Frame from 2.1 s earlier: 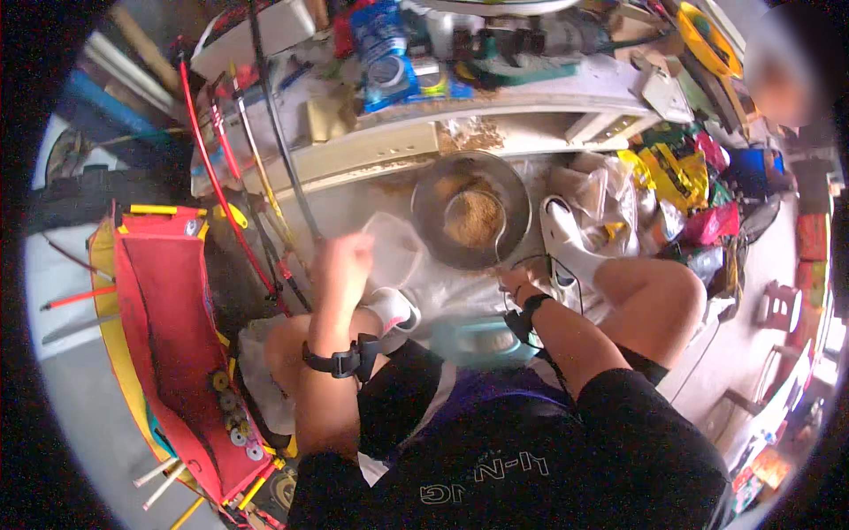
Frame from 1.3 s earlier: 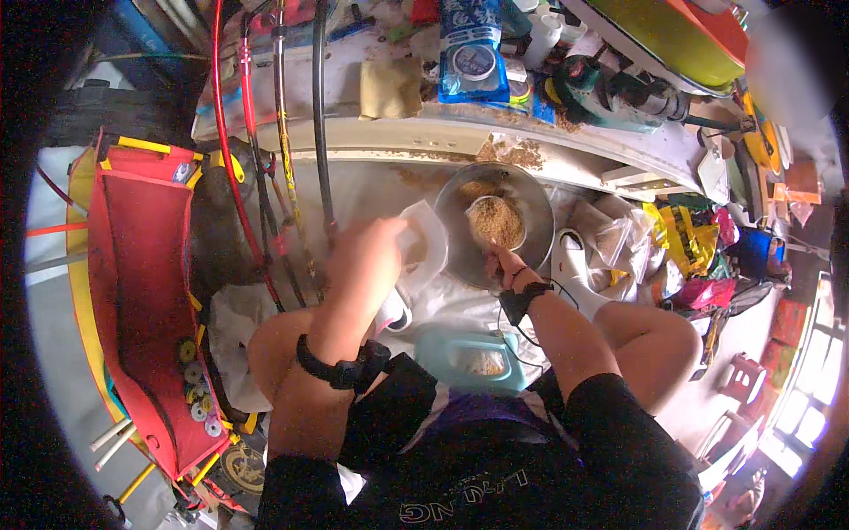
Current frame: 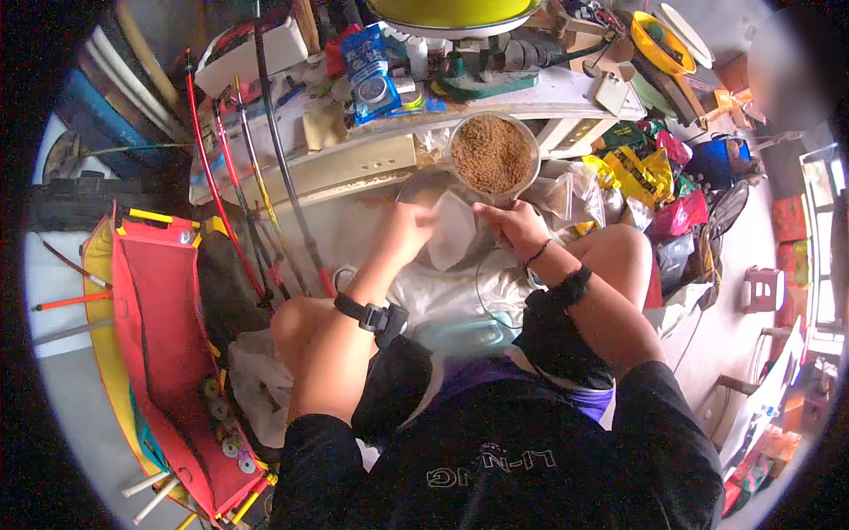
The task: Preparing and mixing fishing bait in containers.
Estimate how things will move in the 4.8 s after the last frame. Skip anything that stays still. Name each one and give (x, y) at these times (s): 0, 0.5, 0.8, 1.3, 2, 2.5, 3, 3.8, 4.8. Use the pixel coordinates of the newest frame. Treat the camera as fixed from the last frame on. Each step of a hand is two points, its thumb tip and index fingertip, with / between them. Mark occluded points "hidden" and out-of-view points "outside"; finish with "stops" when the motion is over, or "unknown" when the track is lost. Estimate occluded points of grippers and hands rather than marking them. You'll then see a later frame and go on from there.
small clear plastic bag: (451, 228) (436, 221) (447, 214) (432, 201) (431, 200) (443, 205) (453, 201) stops
left hand: (429, 227)/(432, 218) (402, 211)/(406, 202) (424, 210)/(427, 199) (415, 198)/(416, 190) (414, 192)/(414, 184) (426, 195)/(424, 184) (437, 185)/(434, 176) stops
right hand: (478, 210)/(493, 223) (472, 211)/(477, 210) (469, 211)/(473, 209) (490, 197)/(494, 216) (500, 211)/(509, 228) (507, 213)/(517, 235) (511, 210)/(521, 230) stops

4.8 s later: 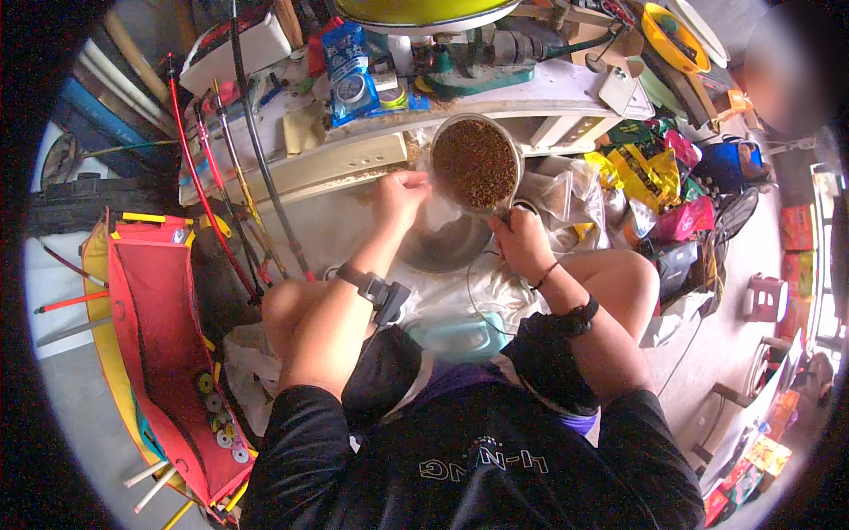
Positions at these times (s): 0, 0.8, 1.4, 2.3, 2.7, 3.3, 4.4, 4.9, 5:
left hand: (427, 187)/(422, 178) (429, 189)/(424, 179) (425, 189)/(420, 178) (424, 185)/(404, 186) (424, 185)/(420, 181) (424, 186)/(410, 187) stops

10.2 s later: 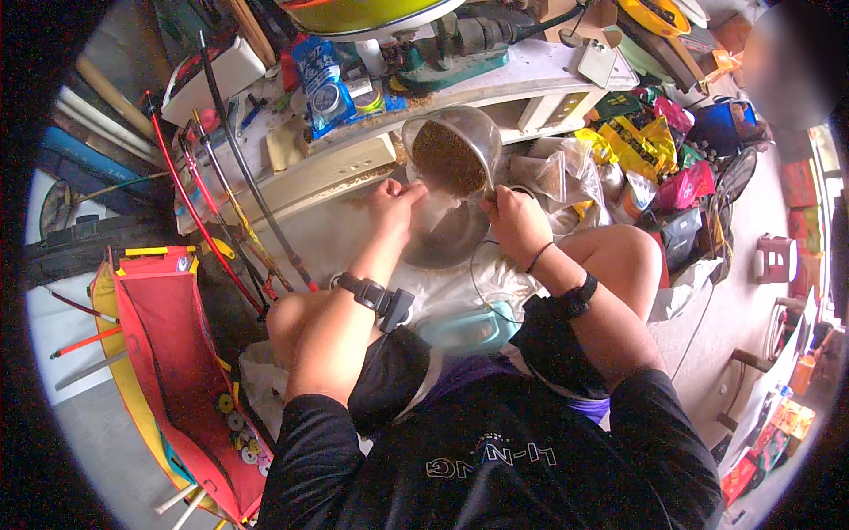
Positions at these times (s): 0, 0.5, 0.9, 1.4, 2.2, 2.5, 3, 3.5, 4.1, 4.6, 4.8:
clear plastic measuring jug: (452, 150) (452, 149) (452, 148) (451, 147) (452, 145) (452, 144) (449, 144) (446, 143) (443, 139) (431, 147) (426, 155)
small clear plastic bag: (438, 208) (436, 209) (436, 208) (437, 208) (438, 207) (439, 206) (439, 206) (439, 205) (437, 201) (433, 200) (432, 188)
left hand: (419, 186)/(398, 191) (417, 186)/(396, 191) (417, 186)/(396, 190) (417, 187)/(397, 192) (422, 187)/(397, 193) (423, 188)/(396, 192) (425, 187)/(399, 194) (422, 185)/(398, 192) (420, 183)/(397, 190) (420, 183)/(407, 177) (420, 181)/(407, 171)
right hand: (486, 204)/(501, 207) (485, 204)/(501, 207) (487, 203)/(501, 205) (486, 203)/(501, 206) (486, 201)/(501, 203) (486, 200)/(501, 201) (486, 200)/(501, 202) (484, 199)/(499, 201) (487, 197)/(501, 198) (493, 196)/(496, 190) (494, 197)/(492, 183)

